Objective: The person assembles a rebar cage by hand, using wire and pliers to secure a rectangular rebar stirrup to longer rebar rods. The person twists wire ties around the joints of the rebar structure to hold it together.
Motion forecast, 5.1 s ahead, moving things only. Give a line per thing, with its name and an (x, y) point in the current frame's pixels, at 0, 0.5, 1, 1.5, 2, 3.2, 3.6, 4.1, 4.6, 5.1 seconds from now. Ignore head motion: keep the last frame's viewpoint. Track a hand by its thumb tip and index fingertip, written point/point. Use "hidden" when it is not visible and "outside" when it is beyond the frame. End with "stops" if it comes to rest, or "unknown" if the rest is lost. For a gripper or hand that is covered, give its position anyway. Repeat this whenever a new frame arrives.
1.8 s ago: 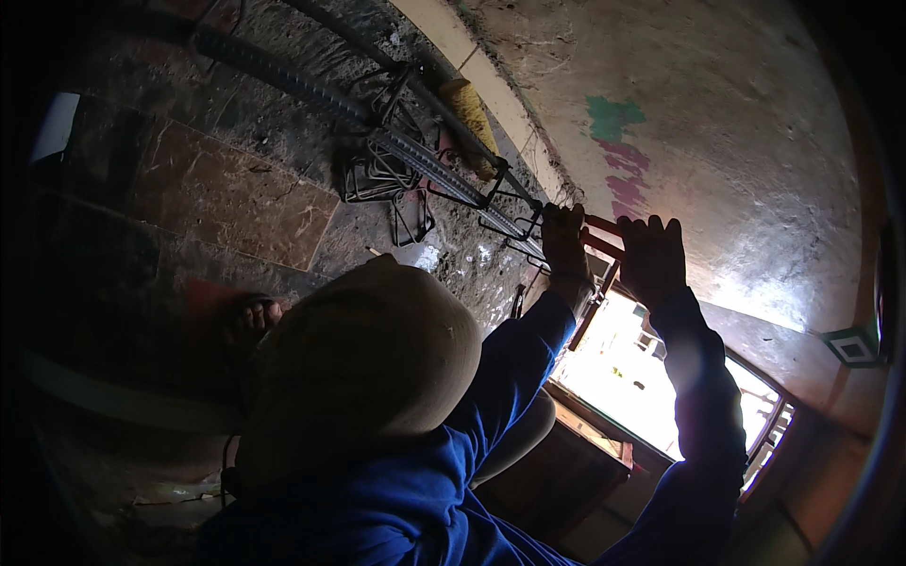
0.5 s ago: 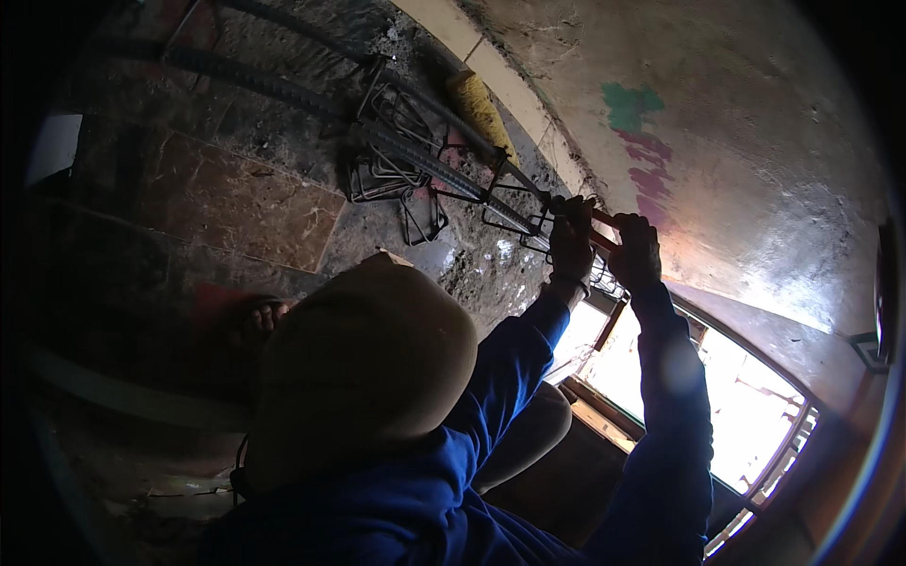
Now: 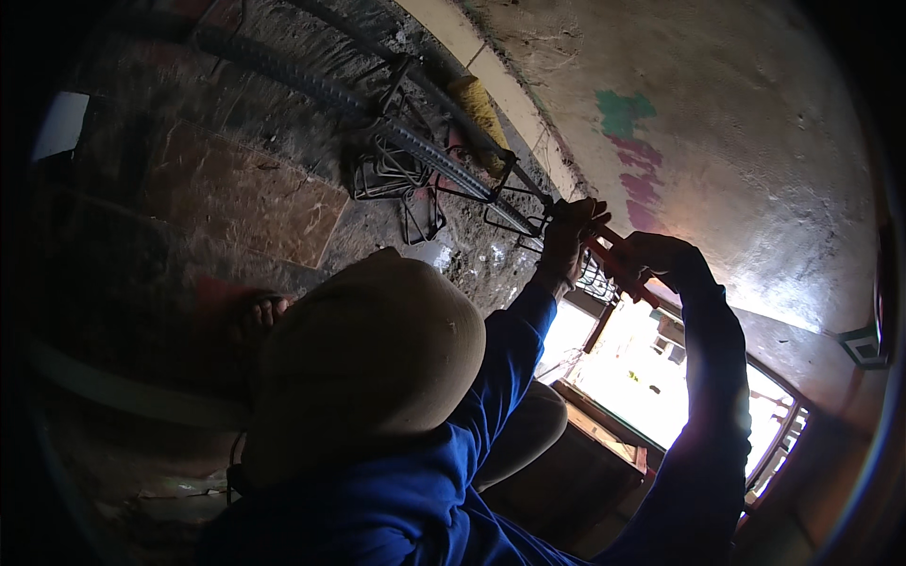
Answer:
orange-handled pliers: (603, 246) (604, 231) (604, 231) (600, 232) (608, 229) (604, 246) (613, 233) (604, 231) (604, 238) (597, 216)
left hand: (586, 206)/(592, 204) (577, 191)/(588, 196) (570, 201)/(584, 205) (565, 189)/(586, 202) (587, 204)/(599, 209) (593, 211)/(595, 217) (600, 203)/(600, 212) (590, 212)/(605, 221) (582, 214)/(599, 210) (587, 221)/(594, 209)
right hand: (625, 280)/(614, 272) (650, 245)/(633, 205) (629, 246)/(616, 230) (620, 252)/(618, 223) (635, 239)/(621, 199) (620, 272)/(608, 259) (640, 246)/(638, 206) (633, 253)/(633, 214) (633, 256)/(639, 220) (627, 232)/(631, 212)

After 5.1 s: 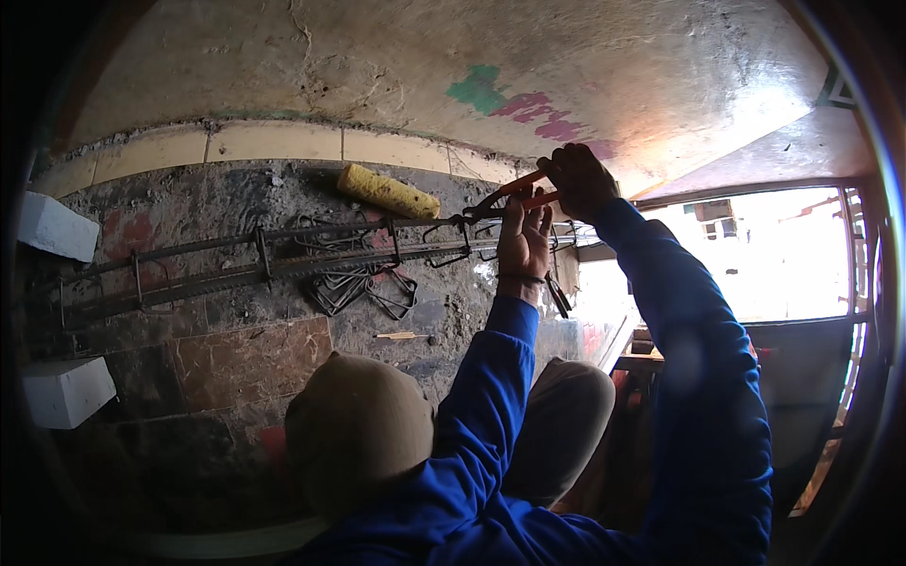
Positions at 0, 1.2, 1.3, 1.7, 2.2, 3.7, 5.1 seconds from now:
orange-handled pliers: (524, 194) (543, 214) (529, 205) (546, 220) (544, 228) (455, 361) (486, 344)
left hand: (515, 206)/(519, 190) (513, 193)/(527, 191) (506, 190)/(521, 186) (500, 199)/(518, 194) (499, 212)/(516, 208) (464, 334)/(457, 336) (491, 312)/(485, 313)
right hand: (559, 187)/(549, 168) (578, 219)/(563, 188) (573, 208)/(562, 190) (563, 231)/(560, 209) (569, 239)/(566, 240) (477, 374)/(479, 354) (516, 309)/(505, 305)

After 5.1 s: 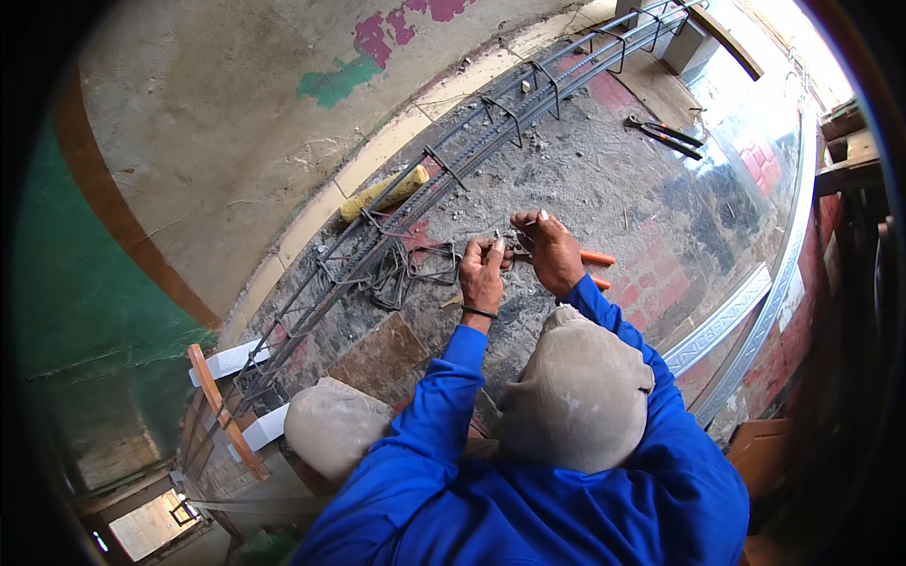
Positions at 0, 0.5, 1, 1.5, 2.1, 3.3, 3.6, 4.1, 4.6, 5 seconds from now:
thin tie wire: (510, 233) (501, 216) (538, 230) (514, 240) (490, 227) (209, 185) (220, 188) (327, 146) (329, 144) (479, 149)
left hand: (496, 242)/(496, 245) (442, 225)/(445, 225) (498, 256)/(493, 238) (506, 244)/(493, 253) (484, 227)/(503, 229) (217, 181)/(218, 167) (213, 204)/(231, 182) (270, 174)/(297, 163) (304, 136)/(321, 118) (432, 129)/(456, 119)
right hand: (545, 213)/(528, 217) (571, 204)/(556, 207) (599, 190)/(584, 190) (513, 254)/(516, 248) (515, 236)/(512, 198) (320, 202)/(310, 181) (311, 234)/(320, 231) (368, 116)/(356, 119) (383, 169)/(355, 132) (496, 174)/(474, 145)

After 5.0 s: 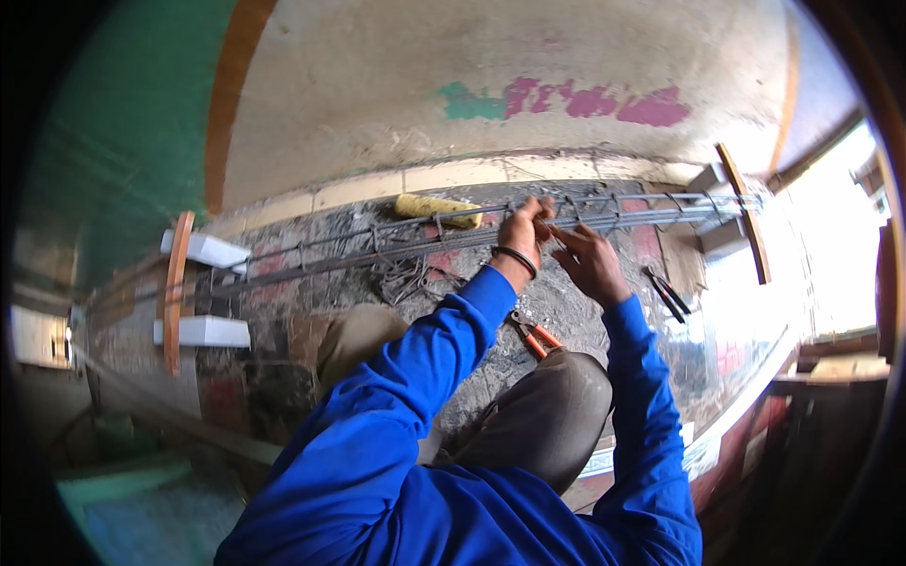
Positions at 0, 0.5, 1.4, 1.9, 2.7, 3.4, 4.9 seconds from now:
thin tie wire: (552, 231) (570, 241) (548, 204) (624, 222) (625, 210) (597, 278) (611, 233)
left hand: (528, 196)/(547, 201) (489, 257)/(500, 260) (514, 253)/(519, 252) (575, 261)/(574, 265) (579, 232)/(570, 192) (592, 288)/(597, 272) (547, 310)/(543, 309)
right hand: (556, 255)/(553, 227) (579, 242)/(573, 239) (550, 205)/(552, 198) (618, 226)/(629, 224) (627, 209)/(631, 212) (606, 292)/(601, 285) (610, 233)/(611, 234)

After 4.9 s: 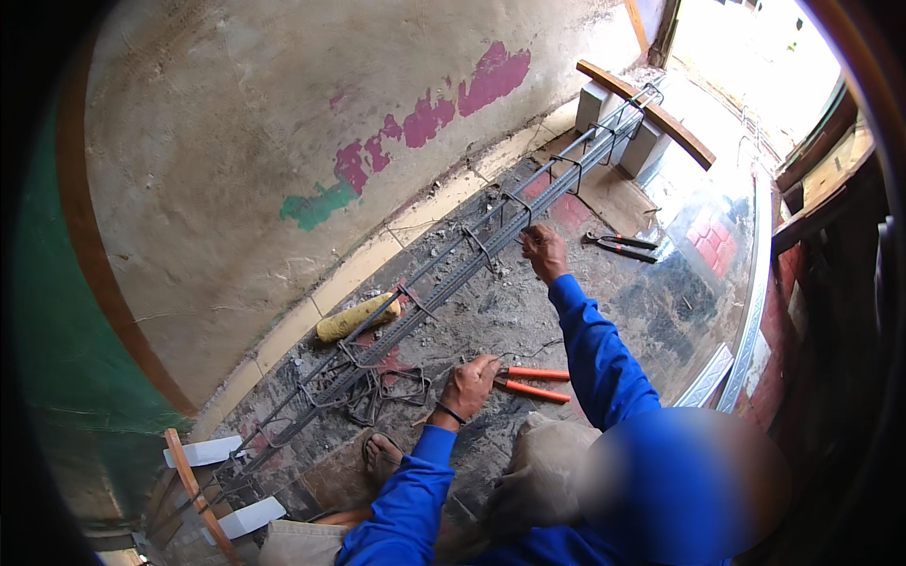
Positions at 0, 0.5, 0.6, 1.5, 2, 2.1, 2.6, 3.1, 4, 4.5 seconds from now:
thin tie wire: (524, 235) (527, 230) (533, 225) (483, 308) (452, 292) (445, 294) (438, 298) (430, 300) (424, 304) (424, 309)
left hand: (497, 364)/(496, 362) (492, 369)/(494, 368) (494, 369)/(496, 368) (471, 327)/(473, 316) (455, 309)/(456, 307) (450, 306)/(456, 304) (454, 312)/(457, 305) (445, 319)/(443, 322) (423, 313)/(420, 311) (424, 312)/(429, 313)
right hand: (522, 236)/(525, 235) (524, 229)/(530, 232) (530, 225)/(535, 227) (506, 313)/(494, 305) (455, 268)/(455, 270) (446, 276)/(445, 277) (426, 273)/(429, 270) (429, 282)/(433, 280) (425, 302)/(433, 295) (428, 304)/(433, 300)

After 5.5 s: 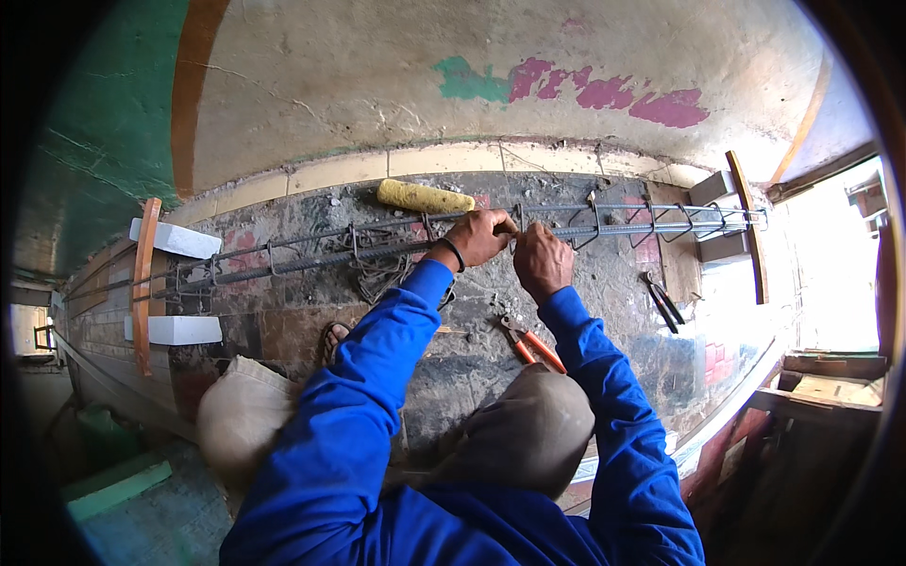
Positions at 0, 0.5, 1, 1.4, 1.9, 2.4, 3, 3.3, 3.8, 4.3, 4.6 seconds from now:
orange-handled pliers: (529, 345) (529, 345) (522, 337) (559, 315) (554, 287) (551, 284) (562, 263) (563, 258) (531, 289) (549, 277) (535, 286)
thin tie wire: (517, 232) (515, 237) (519, 246) (521, 246) (525, 241) (532, 240) (549, 240) (553, 234) (535, 234) (546, 233) (534, 234)
left hand: (510, 237)/(513, 232) (509, 236)/(510, 227) (527, 257)/(513, 250) (527, 263)/(519, 256) (531, 263)/(524, 257) (538, 253)/(540, 263) (571, 235)/(572, 237) (574, 239)/(571, 242) (557, 236)/(573, 250) stops
right hand: (521, 238)/(531, 243) (540, 240)/(524, 244) (521, 358)/(536, 338) (563, 331)/(558, 323) (574, 305)/(573, 295) (568, 299)/(574, 301) (609, 293)/(589, 259) (613, 276)/(593, 258) (562, 316)/(557, 315) (593, 312)/(587, 274) (570, 323)/(572, 305)

